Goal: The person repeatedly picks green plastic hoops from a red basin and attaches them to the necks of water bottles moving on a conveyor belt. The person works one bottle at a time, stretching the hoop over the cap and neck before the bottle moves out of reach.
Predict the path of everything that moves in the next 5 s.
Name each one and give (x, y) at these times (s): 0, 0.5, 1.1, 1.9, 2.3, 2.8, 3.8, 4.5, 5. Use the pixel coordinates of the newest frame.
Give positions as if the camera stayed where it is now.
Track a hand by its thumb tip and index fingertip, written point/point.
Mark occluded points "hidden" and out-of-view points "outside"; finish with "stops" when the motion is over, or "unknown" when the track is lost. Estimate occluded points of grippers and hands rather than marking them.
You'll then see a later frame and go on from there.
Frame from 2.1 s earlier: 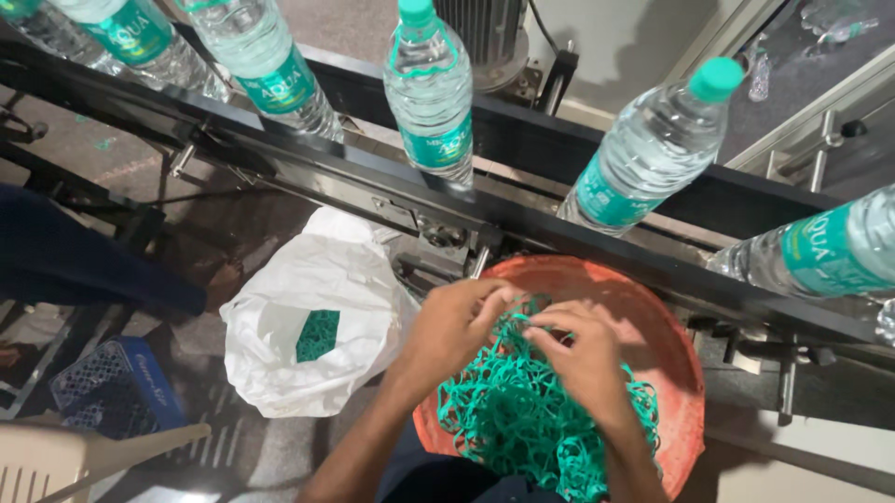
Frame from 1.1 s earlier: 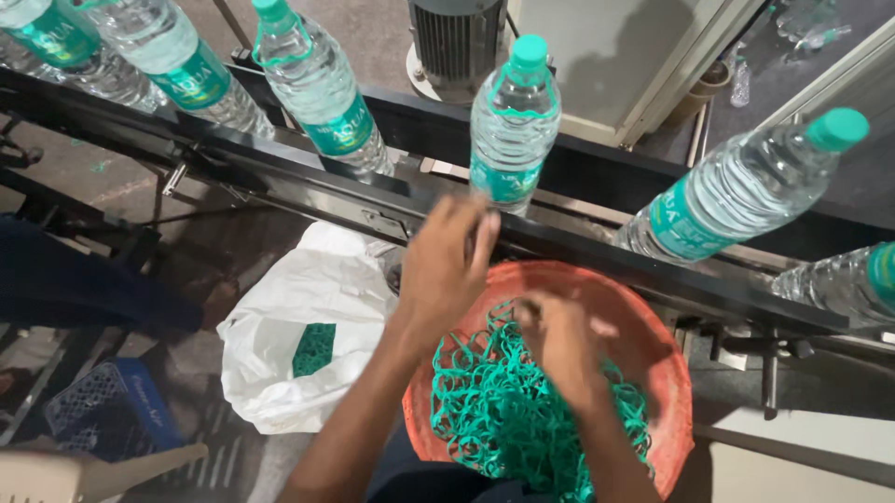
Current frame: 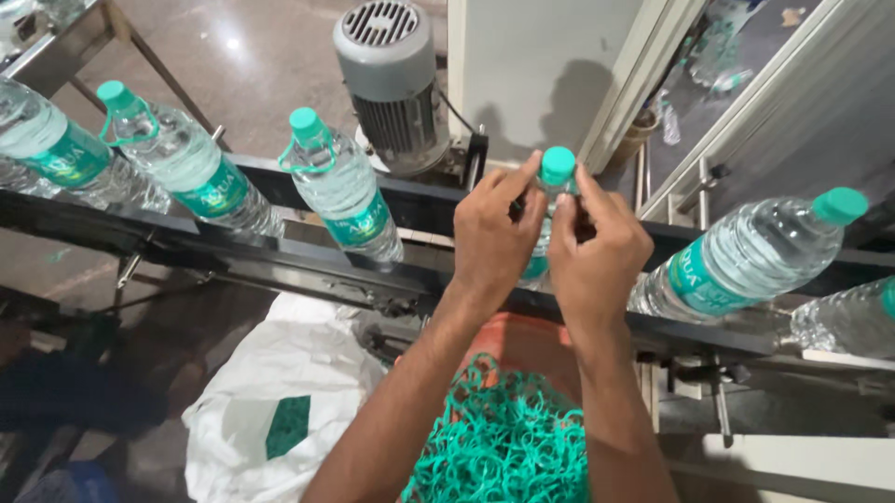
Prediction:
green plastic hoop: (557, 189) (439, 246) (439, 246) (439, 246) (439, 246) (439, 246) hidden hidden hidden
green plastic hoop: hidden hidden (653, 346) (554, 244) stops
green plastic hoop: hidden hidden hidden hidden (724, 342) (770, 305) (785, 278) stops
green plastic hoop: hidden hidden hidden hidden hidden hidden outside outside (737, 274)
left hand: (538, 188)/(536, 149) (466, 318)/(464, 300) (620, 321)/(624, 302) (548, 358)/(549, 342) (670, 319)/(674, 304) (688, 268)/(695, 230) (889, 259)/outside (889, 256)/outside (723, 399)/(713, 382)
right hand: (569, 193)/(579, 159) (523, 416)/(521, 399) (658, 349)/(659, 324) (538, 418)/(536, 406) (713, 333)/(729, 314) (707, 310)/(724, 289) outside (885, 290)/outside (730, 448)/(718, 430)

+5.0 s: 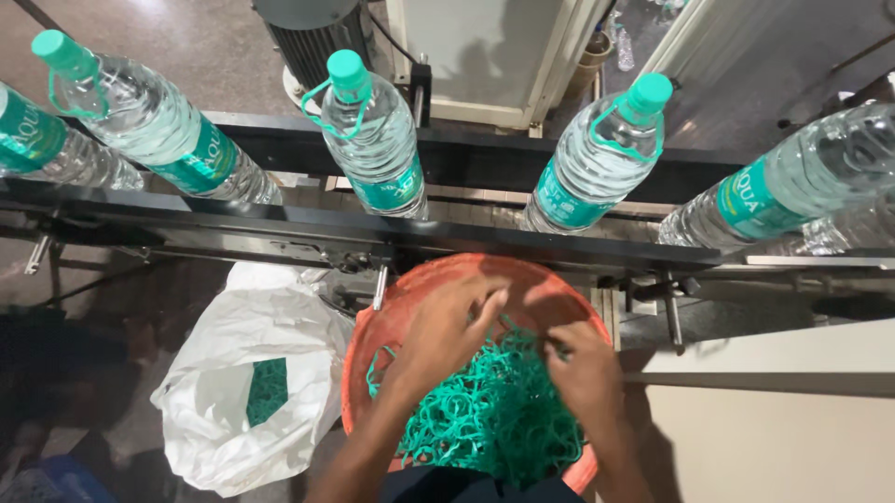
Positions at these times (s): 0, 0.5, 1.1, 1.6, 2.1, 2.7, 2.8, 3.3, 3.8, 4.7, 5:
green plastic hoop: hidden (680, 269) (745, 123) (657, 146) (498, 147) stops
green plastic hoop: hidden hidden hidden hidden hidden (533, 359) (530, 355) (589, 300) (622, 143) (336, 142) (336, 142)
green plastic hoop: hidden hidden hidden hidden hidden hidden hidden hidden hidden (809, 188) (869, 181)
left hand: (506, 297)/(506, 282) (655, 262)/(668, 250) (720, 122)/(740, 73) (628, 141)/(633, 97) (526, 342)/(536, 323) (567, 353)/(575, 338) (563, 342)/(568, 333) (595, 276)/(603, 256) (623, 134)/(631, 94) (692, 195)/(714, 161) (757, 173)/(776, 135)
right hand: (551, 348)/(542, 332) (698, 303)/(714, 283) (757, 143)/(758, 140) (602, 258)/(612, 242) (552, 377)/(544, 360) (553, 384)/(562, 371) (555, 374)/(562, 361) (629, 286)/(635, 263) (664, 133)/(680, 115) (723, 215)/(742, 194) (800, 177)/(817, 164)

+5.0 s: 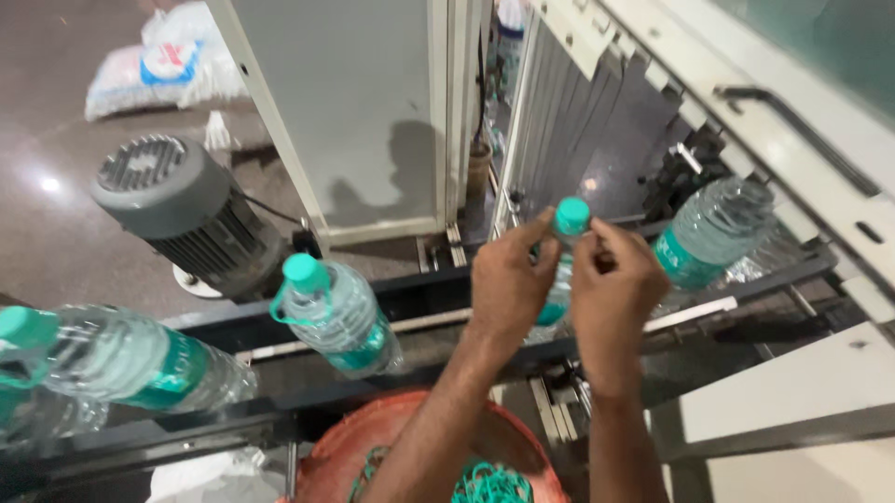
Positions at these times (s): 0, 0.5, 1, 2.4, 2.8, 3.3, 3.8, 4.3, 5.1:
green plastic hoop: (571, 240) (12, 357) stops
green plastic hoop: hidden hidden (469, 496) (207, 320) stops
green plastic hoop: hidden hidden hidden hidden hidden outside (502, 481) (512, 240) (400, 273)
left hand: (558, 233)/(556, 196) outside outside/(453, 496) (498, 341)/(469, 290) outside outside (494, 485)/(512, 444) (504, 254)/(504, 219) outside
right hand: (593, 226)/(600, 211) outside/(509, 483) outside (560, 377)/(571, 342) outside/(497, 480) (551, 481)/(513, 459) (547, 457)/(536, 435) (540, 250)/(544, 226) (495, 448)/(493, 420)

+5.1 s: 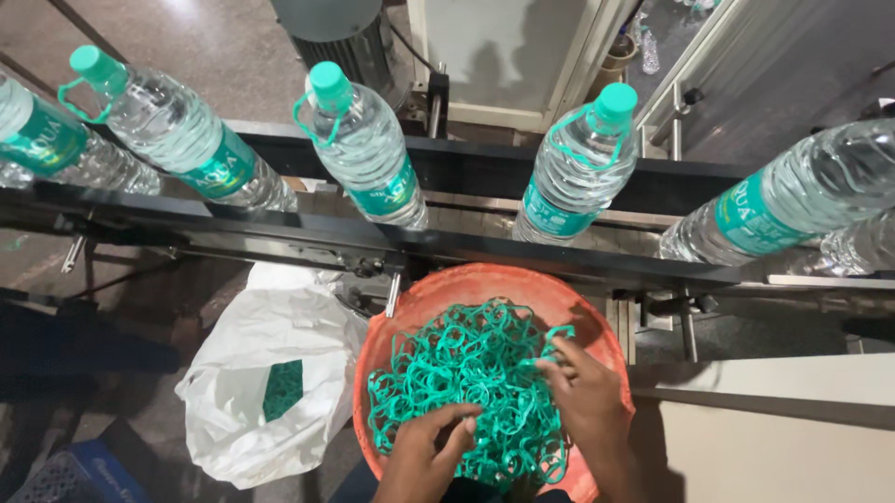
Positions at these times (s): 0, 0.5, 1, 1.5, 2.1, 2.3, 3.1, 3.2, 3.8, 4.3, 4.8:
green plastic hoop: (557, 342) (606, 365) (661, 345) (784, 256) (768, 168) (747, 171) (505, 124) stops
green plastic hoop: hidden (603, 364) (630, 352) (766, 246) hidden hidden outside outside (633, 118) stops
green plastic hoop: hidden hidden hidden hidden hidden hidden hidden hidden hidden (734, 340) outside
left hand: (475, 421)/(481, 407) (590, 380)/(576, 346) (586, 319)/(609, 322) (722, 238)/(717, 247) (698, 164)/(697, 142) (694, 161)/(691, 126) outside (883, 141)/outside (541, 401)/(545, 394) (662, 336)/(668, 357) (891, 201)/outside
right hand: (546, 365)/(552, 339) (619, 378)/(626, 367) (669, 379)/(661, 374) (738, 307)/(748, 282) (740, 175)/(750, 144) (727, 171)/(735, 141) outside outside (623, 334)/(635, 322) (712, 351)/(712, 343) outside

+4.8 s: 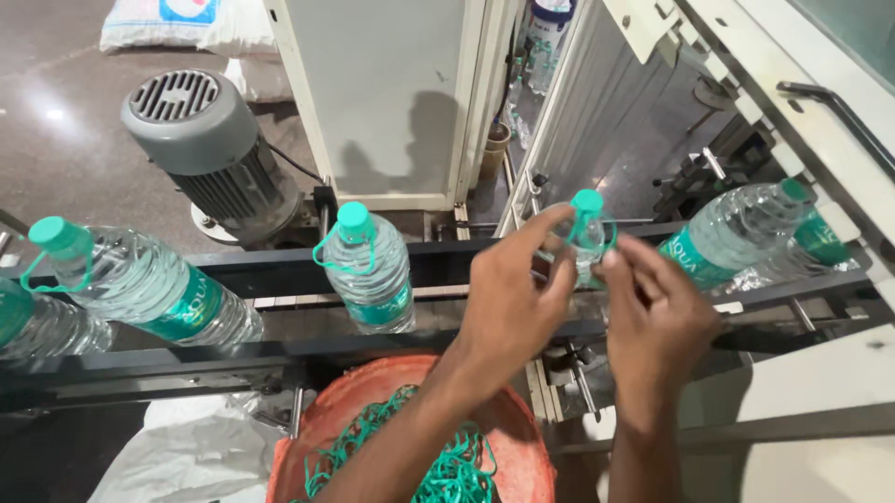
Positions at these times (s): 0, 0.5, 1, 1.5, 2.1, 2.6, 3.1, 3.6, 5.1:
green plastic hoop: (590, 235) (355, 237) (355, 237) (355, 237) (355, 237) (355, 237) (355, 237) (355, 237) hidden
green plastic hoop: hidden hidden (422, 396) (471, 408) (572, 206) (323, 179) stops
green plastic hoop: hidden hidden hidden hidden hidden hidden (458, 395) (622, 168) (479, 176)
left hand: (565, 260)/(567, 226) (471, 290)/(464, 253) (374, 502)/(380, 490) (472, 402)/(472, 369) (560, 199)/(557, 171) (427, 399)/(432, 388) (437, 411)/(436, 380) (601, 175)/(605, 141) (624, 235)/(621, 202)
right hand: (610, 262)/(619, 245) (523, 311)/(528, 295) (447, 420)/(444, 404) (505, 440)/(494, 426) (587, 205)/(594, 187) (439, 422)/(444, 389) (467, 405)/(465, 399) (637, 172)/(640, 161) (658, 242)/(660, 241)

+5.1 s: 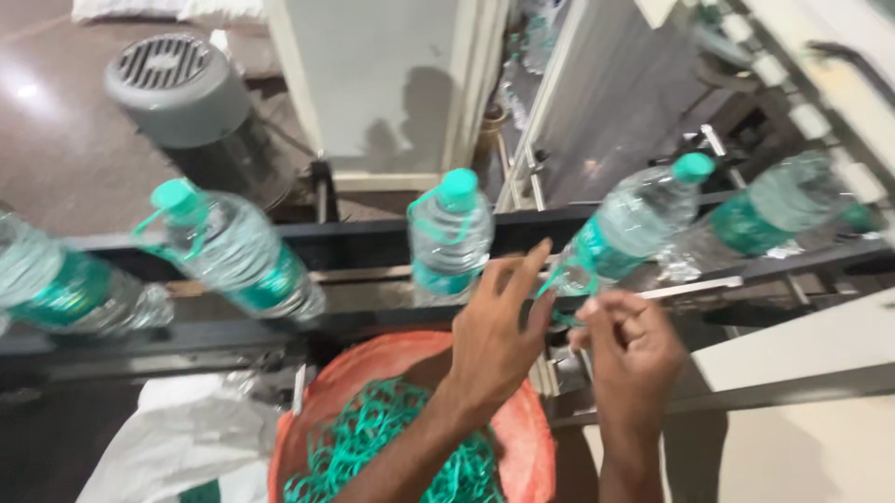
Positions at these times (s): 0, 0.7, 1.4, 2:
green plastic hoop: (566, 293) (593, 188) (522, 230) (522, 230)
left hand: (547, 300)/(545, 262) (568, 208)/(567, 176) (420, 427)/(417, 415) (593, 275)/(591, 257)
right hand: (591, 305)/(594, 302) (602, 224)/(616, 210) (444, 386)/(454, 357) (618, 288)/(642, 263)

